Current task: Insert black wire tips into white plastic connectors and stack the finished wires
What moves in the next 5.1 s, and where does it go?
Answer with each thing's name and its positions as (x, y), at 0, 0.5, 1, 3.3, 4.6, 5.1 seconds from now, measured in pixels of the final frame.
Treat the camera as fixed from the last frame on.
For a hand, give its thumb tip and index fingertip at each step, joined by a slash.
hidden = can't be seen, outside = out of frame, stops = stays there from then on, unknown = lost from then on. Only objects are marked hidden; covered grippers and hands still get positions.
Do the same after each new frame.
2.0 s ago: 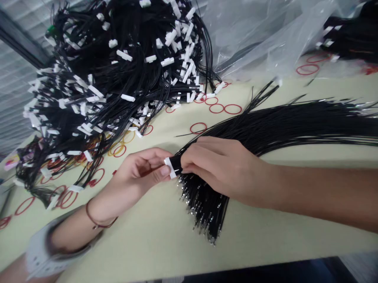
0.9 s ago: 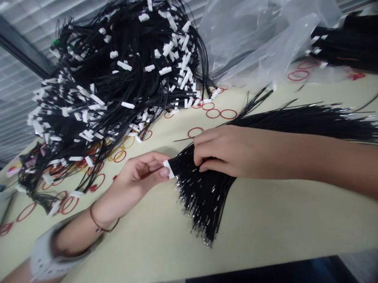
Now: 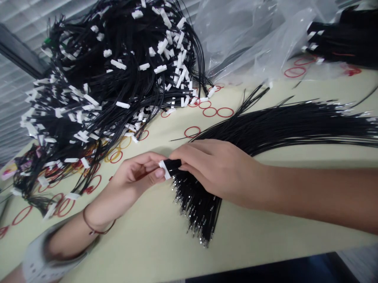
white connector with full row of black wires: (168, 168) (168, 169) (164, 161) hidden hidden hidden
left hand: (169, 168)/(173, 166) (169, 169)/(173, 166) (156, 160)/(159, 148) (247, 153)/(228, 117) (119, 160)/(129, 174) (144, 147)/(157, 135)
right hand: (185, 163)/(176, 163) (186, 164)/(175, 164) (178, 159)/(176, 152) unknown

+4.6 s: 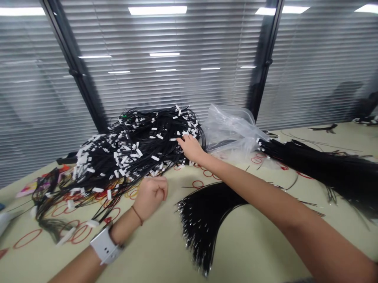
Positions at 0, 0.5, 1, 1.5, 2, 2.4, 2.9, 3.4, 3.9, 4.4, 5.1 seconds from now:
white connector with several black wires: hidden (172, 140) (173, 96) (186, 105) (183, 147) (180, 178) (180, 157) (187, 165) (184, 169) (185, 170) (195, 181)
single loose black wire: (194, 187) (194, 187) (194, 187) (194, 187) (194, 187) (194, 187) (194, 187) (194, 187) (195, 187) (208, 149) hidden
left hand: (158, 194)/(162, 205) (170, 188)/(180, 182) (172, 189)/(180, 183) (172, 188)/(177, 179) (175, 184)/(178, 179) (179, 181)/(177, 173) (162, 169)/(163, 173) (170, 176)/(169, 181) (170, 177)/(169, 179) (172, 180)/(170, 177) (181, 197)/(184, 191)
right hand: (179, 148)/(179, 141) (173, 147)/(173, 139) (175, 106)/(171, 106) (199, 97)/(195, 100) unknown

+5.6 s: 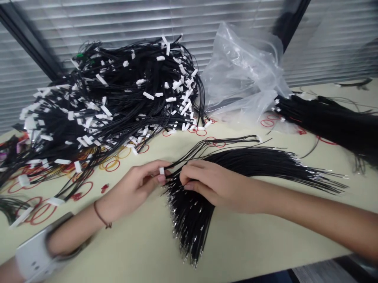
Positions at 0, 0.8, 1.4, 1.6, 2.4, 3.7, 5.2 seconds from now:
white connector with several black wires: (186, 155) (184, 161) (182, 164) (180, 169) (179, 165) (178, 176) (180, 163)
left hand: (166, 176)/(173, 168) (171, 180)/(173, 177) (172, 180)/(174, 176) (171, 182)/(174, 177) (174, 180)/(176, 175) (178, 185)/(183, 177) (172, 178)/(175, 175)
right hand: (189, 184)/(188, 191) (189, 175)/(188, 180) (187, 175)/(187, 180) (186, 176)/(185, 180) (193, 169)/(183, 173) (190, 174)/(178, 174) (188, 174)/(190, 178)

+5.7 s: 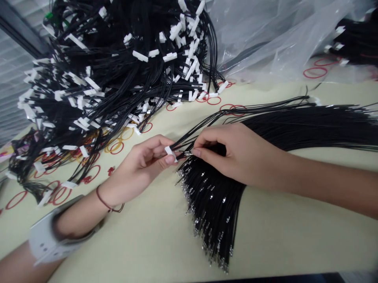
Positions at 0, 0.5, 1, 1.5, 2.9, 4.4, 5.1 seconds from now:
white connector with several black wires: (185, 138) (185, 139) (184, 145) (182, 144) (182, 147) (180, 155) (180, 155)
left hand: (177, 156)/(181, 152) (178, 158)/(182, 157) (180, 161)/(185, 160) (180, 159)/(183, 159) (179, 160)/(184, 158) (181, 164)/(185, 160) (181, 165)/(186, 160)
right hand: (198, 150)/(197, 157) (197, 152)/(196, 157) (194, 154)/(196, 160) (193, 154)/(189, 156) (197, 153)/(190, 150) (195, 155)/(188, 155) (197, 152)/(191, 155)

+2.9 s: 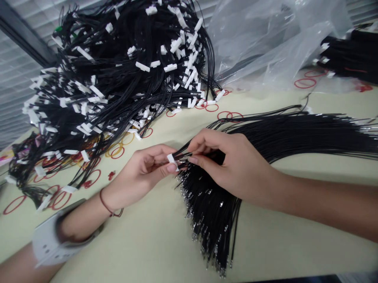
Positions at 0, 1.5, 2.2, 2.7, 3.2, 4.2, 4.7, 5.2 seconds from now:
white connector with several black wires: (182, 153) (180, 160) (180, 161) (178, 167) (178, 165) (185, 145) stops
left hand: (179, 165)/(183, 163) (180, 169)/(185, 165) (180, 170)/(185, 165) (182, 177)/(188, 170) (182, 176)/(188, 172) (178, 162)/(179, 156) (177, 162)/(178, 155) (174, 157)/(176, 150)
right hand: (196, 158)/(189, 156) (194, 160)/(187, 161) (196, 158)/(189, 161) (193, 165)/(187, 172) (191, 172)/(185, 175) (207, 148)/(206, 143) (204, 152)/(206, 151) (215, 152)/(213, 159)

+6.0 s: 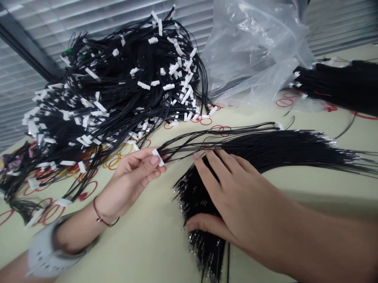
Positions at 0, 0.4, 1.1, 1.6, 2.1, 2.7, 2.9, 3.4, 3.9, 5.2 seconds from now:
white connector with several black wires: (176, 145) (174, 143) (182, 152) (181, 154) (181, 159) (180, 161) (180, 161) (182, 165) (183, 160) (181, 159)
left hand: (161, 159)/(162, 155) (157, 154)/(156, 155) (170, 166)/(171, 159) (172, 169)/(174, 161) (174, 171)/(180, 164) (174, 172)/(183, 167) (175, 172)/(183, 166) (176, 178)/(183, 171) (175, 172)/(184, 166) (172, 171)/(180, 166)
right hand: (183, 221)/(195, 157) (189, 190)/(199, 146) (207, 127)/(207, 123) (210, 126)/(206, 130) (204, 171)/(198, 174) (202, 169)/(198, 173) (203, 169)/(198, 174) (201, 171)/(196, 176) (196, 194)/(196, 194) (193, 168)/(191, 173)

